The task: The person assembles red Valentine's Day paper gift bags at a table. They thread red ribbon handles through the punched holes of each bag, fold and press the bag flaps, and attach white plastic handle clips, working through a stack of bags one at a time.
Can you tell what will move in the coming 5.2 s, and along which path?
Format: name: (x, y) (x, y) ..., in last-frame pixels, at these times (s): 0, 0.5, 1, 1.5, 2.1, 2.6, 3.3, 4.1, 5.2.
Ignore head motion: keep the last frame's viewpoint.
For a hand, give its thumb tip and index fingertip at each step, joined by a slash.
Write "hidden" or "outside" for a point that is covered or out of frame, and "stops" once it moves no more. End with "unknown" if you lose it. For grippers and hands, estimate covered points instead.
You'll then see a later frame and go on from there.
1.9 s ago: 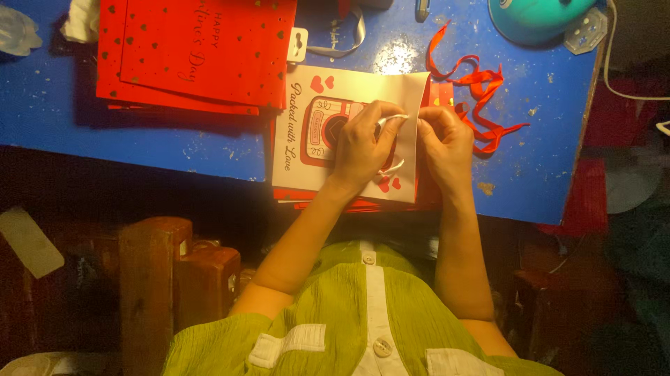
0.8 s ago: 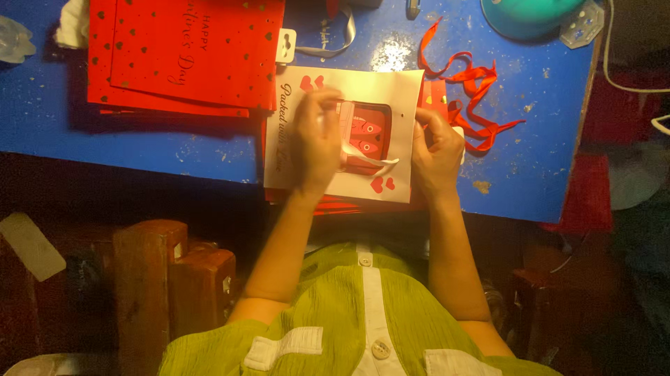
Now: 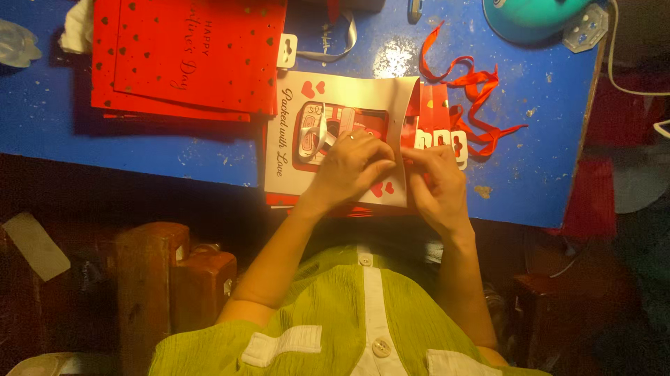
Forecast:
white ribbon handle: (323, 134) (326, 136) (329, 142) (335, 138) (338, 133) (343, 129) (331, 137) (329, 138) (398, 164)
right hand: (413, 169)/(405, 148) (403, 170)/(405, 160) (406, 165)/(409, 157) (417, 158)/(420, 152) (416, 160)/(421, 152) (410, 161)/(413, 151) (404, 165)/(405, 156) stops

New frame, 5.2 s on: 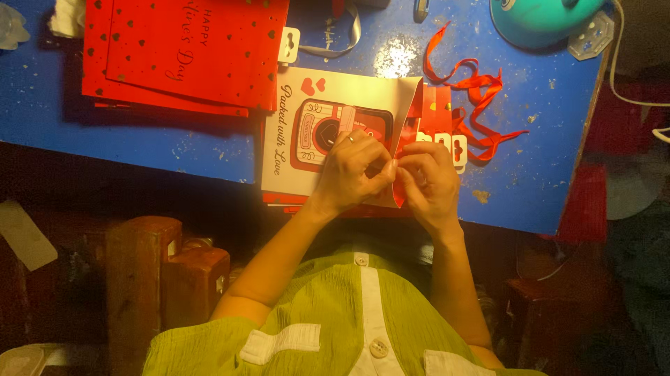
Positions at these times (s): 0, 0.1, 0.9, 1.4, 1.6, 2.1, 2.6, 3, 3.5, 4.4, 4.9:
white ribbon handle: (397, 165) (400, 168) (399, 168) (377, 172) (375, 172) (396, 164) (396, 163) (404, 164) (412, 171) (399, 168) (391, 166)
left hand: (393, 163)/(381, 164) (394, 163)/(381, 164) (393, 162)/(380, 165) (394, 163)/(381, 165) (394, 163)/(381, 166) (394, 164)/(381, 165) (394, 163)/(381, 164) (395, 163)/(381, 164) (396, 163)/(383, 162) (387, 175)/(386, 163) (386, 170)/(381, 163)

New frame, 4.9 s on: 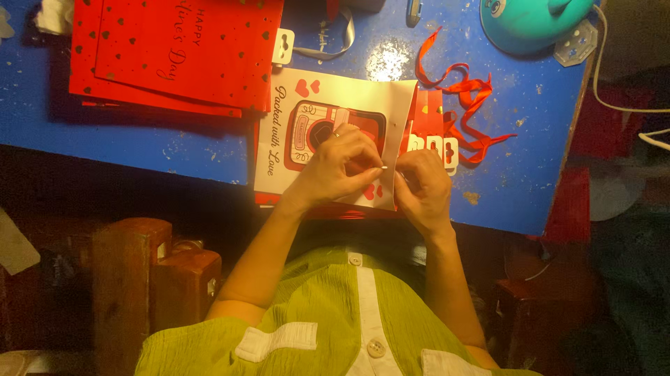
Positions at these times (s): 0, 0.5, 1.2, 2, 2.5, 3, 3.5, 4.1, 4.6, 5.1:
"Packed with Love" gift bag: (331, 137) (331, 137) (331, 137) (331, 136) (333, 136) (331, 137) (339, 149) (325, 140) (337, 141) (371, 120)
white ribbon handle: (384, 168) (385, 169) (401, 171) (419, 173) (463, 128) (470, 118) (473, 123) stops
left hand: (379, 172)/(374, 165) (376, 174)/(376, 172) (389, 175)/(381, 166) (382, 160)/(375, 148) (386, 160)/(376, 149) (383, 160)/(374, 149) (384, 169)/(380, 160) (352, 142)/(356, 134) (348, 174)/(347, 177) (390, 222)/(390, 231)
right hand: (393, 172)/(397, 165) (395, 175)/(396, 163) (397, 175)/(399, 164) (447, 133)/(450, 127) (482, 94)/(490, 84) (461, 140)/(465, 124) (401, 168)/(399, 154) (398, 193)/(381, 161) (426, 155)/(418, 139) (458, 160)/(464, 147)

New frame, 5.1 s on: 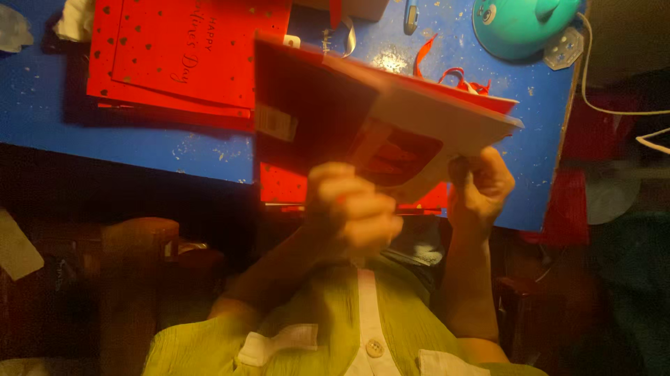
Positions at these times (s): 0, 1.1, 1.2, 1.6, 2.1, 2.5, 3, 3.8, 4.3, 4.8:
"Packed with Love" gift bag: (372, 123) (332, 158) (331, 158) (332, 158) (336, 164) (336, 157) (336, 159) (332, 153) stops
white ribbon handle: hidden (385, 156) (384, 157) (379, 161) (376, 166) (377, 161) (377, 165) (375, 155) (369, 181) (367, 181)
left hand: (392, 217)/(393, 224) (386, 172)/(382, 150) (383, 174)/(375, 159) (375, 169)/(368, 161) (370, 168)/(368, 167) (369, 164)/(366, 165) (375, 175)/(378, 160) (379, 156)/(380, 146) (378, 149)/(376, 143) (377, 148)/(375, 144)
right hand: (456, 160)/(461, 148) (387, 166)/(392, 156) (388, 166)/(394, 158) (383, 170)/(387, 165) (398, 165)/(400, 163) (396, 167)/(396, 158) (400, 169)/(399, 166) (398, 161)/(398, 161) stops

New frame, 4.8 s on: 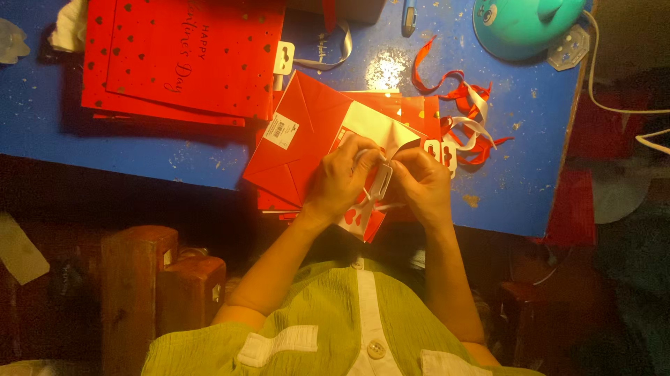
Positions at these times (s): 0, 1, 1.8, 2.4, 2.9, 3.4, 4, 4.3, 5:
white ribbon handle: (366, 186) (369, 159) (358, 150) (352, 151) (354, 152) (357, 154) (364, 159) stops

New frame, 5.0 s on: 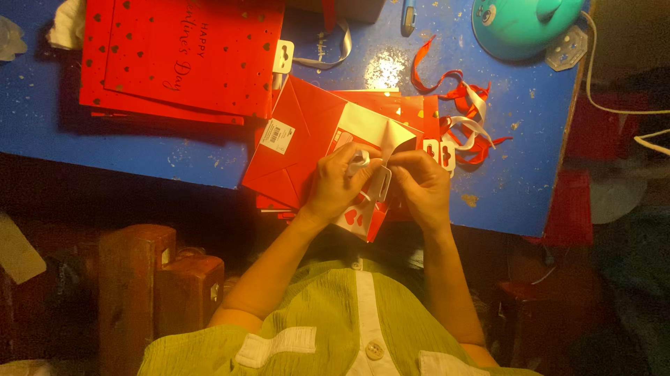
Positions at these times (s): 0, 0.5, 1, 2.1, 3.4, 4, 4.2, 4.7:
"Packed with Love" gift bag: (328, 158) (327, 157) (326, 157) (327, 142) stops
white ribbon handle: (361, 159) (361, 158) (326, 146) (363, 94) (346, 105) (348, 110) (349, 111) (352, 117)
left hand: (377, 163)/(374, 153) (370, 160)/(371, 154) (340, 143)/(332, 126) (389, 155)/(374, 155) (395, 164)/(379, 166) stops
right hand: (395, 166)/(394, 161) (391, 164)/(392, 160) (401, 166)/(393, 155) (393, 182)/(392, 163) (399, 164)/(404, 157) (404, 165)/(411, 147) (393, 171)/(403, 144) (407, 164)/(414, 150)

